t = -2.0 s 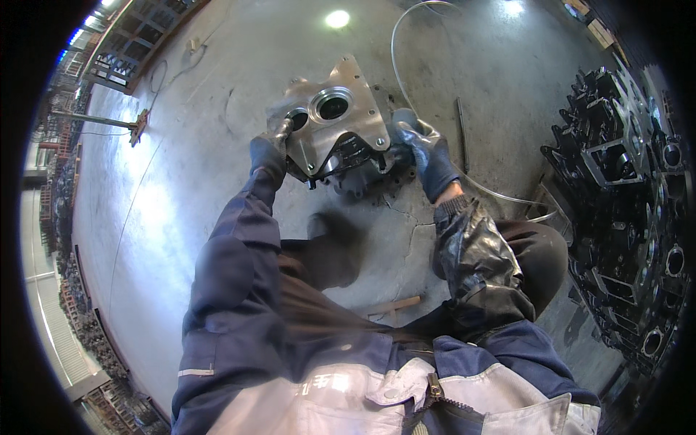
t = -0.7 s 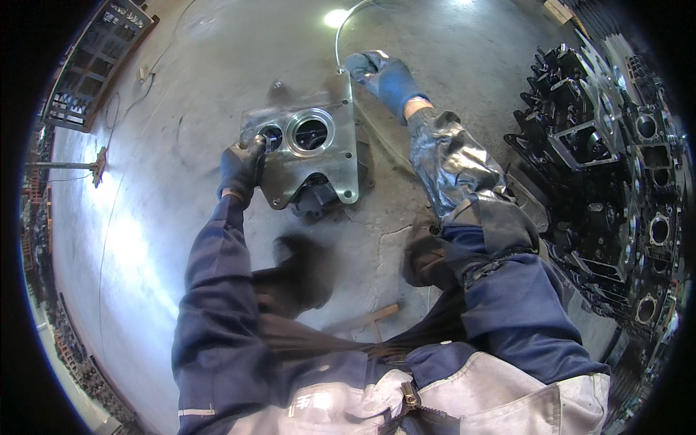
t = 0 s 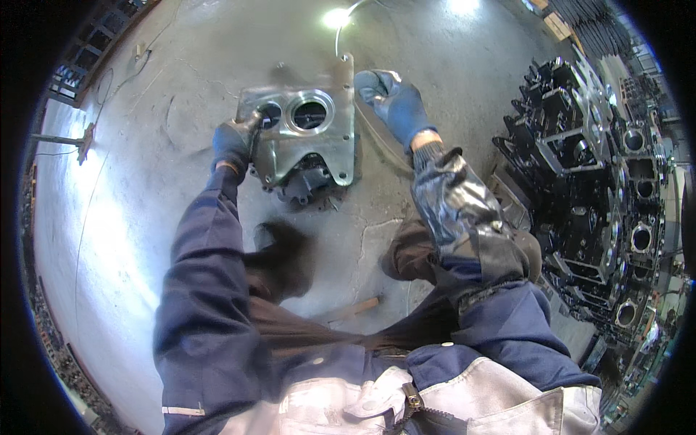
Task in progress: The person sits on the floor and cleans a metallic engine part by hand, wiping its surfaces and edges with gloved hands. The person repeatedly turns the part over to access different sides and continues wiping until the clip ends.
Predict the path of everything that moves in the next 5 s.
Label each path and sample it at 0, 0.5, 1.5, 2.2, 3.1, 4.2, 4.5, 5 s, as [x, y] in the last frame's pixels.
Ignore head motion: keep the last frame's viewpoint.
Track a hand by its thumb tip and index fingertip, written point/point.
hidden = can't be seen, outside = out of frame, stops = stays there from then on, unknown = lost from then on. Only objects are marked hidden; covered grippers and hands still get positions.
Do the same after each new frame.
small gray abrasive pad: [365, 83] [362, 88] [325, 140] [324, 145] [372, 146] [361, 40] [351, 38] hidden
left hand: [256, 116]/[247, 127] [263, 110]/[251, 124] [269, 107]/[257, 121] [271, 103]/[262, 117] [272, 105]/[259, 116] [268, 115]/[261, 127] stops
right hand: [365, 93]/[370, 78] [364, 99]/[365, 84] [317, 150]/[334, 132] [314, 146]/[328, 136] [368, 155]/[375, 139] [354, 40]/[361, 39] [350, 49]/[358, 49] [322, 57]/[332, 53]

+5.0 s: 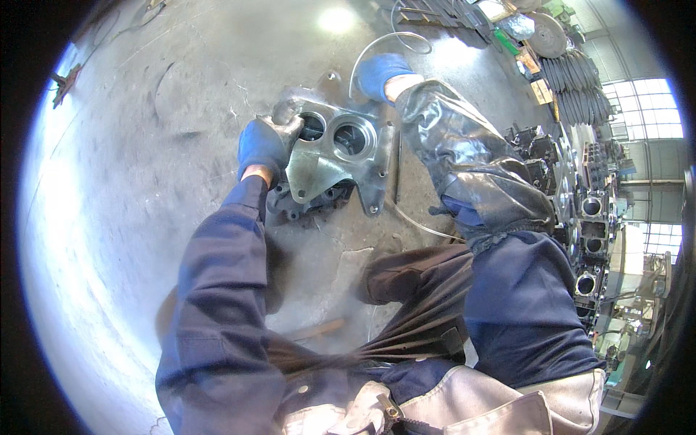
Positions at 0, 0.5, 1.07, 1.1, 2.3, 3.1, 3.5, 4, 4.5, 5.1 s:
metal engine housing: [332, 156] [333, 154] [328, 154] [327, 153] [326, 153] [317, 159] [316, 157] [320, 157] [325, 155] [311, 158]
small gray abrasive pad: hidden hidden [333, 59] [324, 59] hidden hidden [283, 70] [306, 76] [335, 86] [336, 146]
left hand: [300, 120]/[278, 129] [302, 119]/[281, 130] [304, 124]/[286, 126] [304, 123]/[286, 126] [304, 122]/[284, 128] [304, 121]/[279, 128] [302, 125]/[280, 128] [303, 124]/[280, 129] [292, 109]/[284, 123] [290, 162]/[280, 139]
right hand: [363, 81]/[370, 80] [354, 86]/[363, 90] [335, 72]/[338, 68] [324, 72]/[327, 69] [311, 71]/[320, 67] [292, 69]/[296, 67] [277, 76]/[282, 71] [303, 67]/[308, 67] [326, 87]/[329, 88] [329, 143]/[327, 133]

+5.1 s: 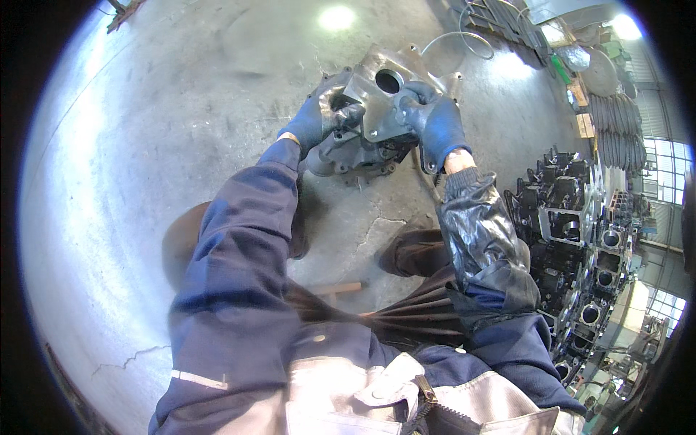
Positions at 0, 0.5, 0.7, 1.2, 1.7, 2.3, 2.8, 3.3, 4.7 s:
small gray abrasive pad: [409, 104] [370, 89] [371, 93] [365, 95] [369, 93] [367, 94] [355, 86] [345, 88] [389, 137]
left hand: [362, 108]/[354, 90] [348, 115]/[349, 89] [349, 115]/[352, 89] [353, 113]/[352, 88] [353, 114]/[340, 98] [358, 103]/[363, 111] [347, 104]/[354, 108] [342, 134]/[330, 118] [343, 110]/[341, 107]
right hand: [404, 99]/[402, 93] [367, 92]/[371, 84] [371, 94]/[376, 89] [362, 95]/[373, 86] [360, 94]/[373, 85] [360, 96]/[374, 92] [351, 95]/[360, 84] [347, 92]/[356, 80] [389, 138]/[396, 126]

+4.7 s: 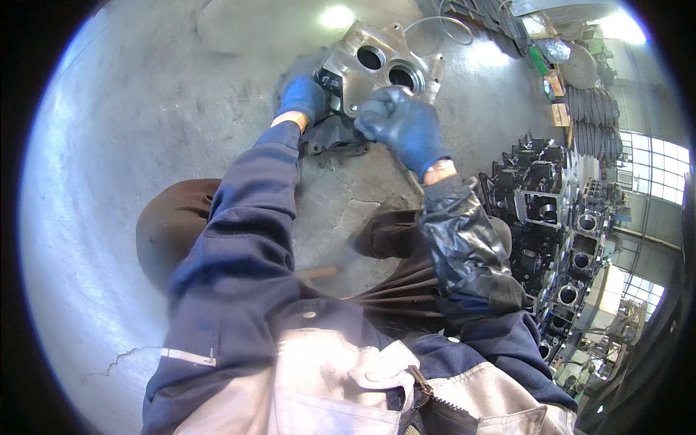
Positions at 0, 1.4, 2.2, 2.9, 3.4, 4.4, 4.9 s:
small gray abrasive pad: [370, 114] [426, 171] [394, 123] [454, 70] [449, 66] [376, 176] [376, 176]
left hand: [319, 89]/[316, 86] [286, 49]/[297, 45] [323, 56]/[320, 56] [325, 59]/[326, 60] [324, 57]/[322, 59] [335, 46]/[330, 53] [349, 50]/[325, 57]
right hand: [370, 115]/[376, 103] [432, 159]/[430, 159] [394, 117]/[403, 114] [456, 68]/[457, 65] [447, 69]/[448, 63] [390, 151]/[384, 155] [405, 92]/[398, 108]

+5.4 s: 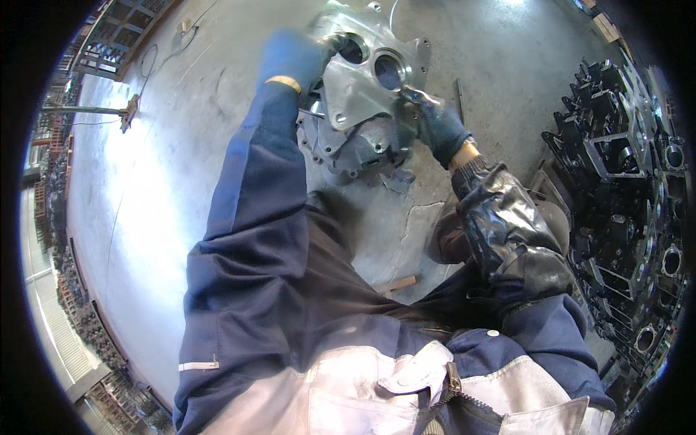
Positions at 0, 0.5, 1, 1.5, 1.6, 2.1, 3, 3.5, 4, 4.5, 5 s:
metal engine housing: [364, 92] [332, 95] [348, 106] [348, 107] [349, 105] [345, 108] [356, 105] stops
small gray abrasive pad: [399, 182] [399, 182] [399, 182] [401, 175] [398, 174] [401, 190] [294, 35] [299, 42] [317, 46] [348, 46] [375, 60]
left hand: [341, 40]/[316, 49] [363, 86]/[341, 84] [387, 101]/[366, 94] [297, 93]/[297, 92] [298, 94]/[294, 90] [299, 91]/[300, 89] [314, 94]/[310, 83] [314, 94]/[313, 83] [314, 89]/[309, 82] stops
right hand: [407, 96]/[398, 96] [376, 120]/[373, 134] [424, 166]/[428, 169] [398, 180]/[408, 178] [398, 177]/[410, 175] [406, 189]/[422, 190] [341, 22]/[342, 15] [337, 39]/[335, 36] [367, 42]/[360, 40] [373, 40]/[389, 43] [408, 47]/[419, 56]

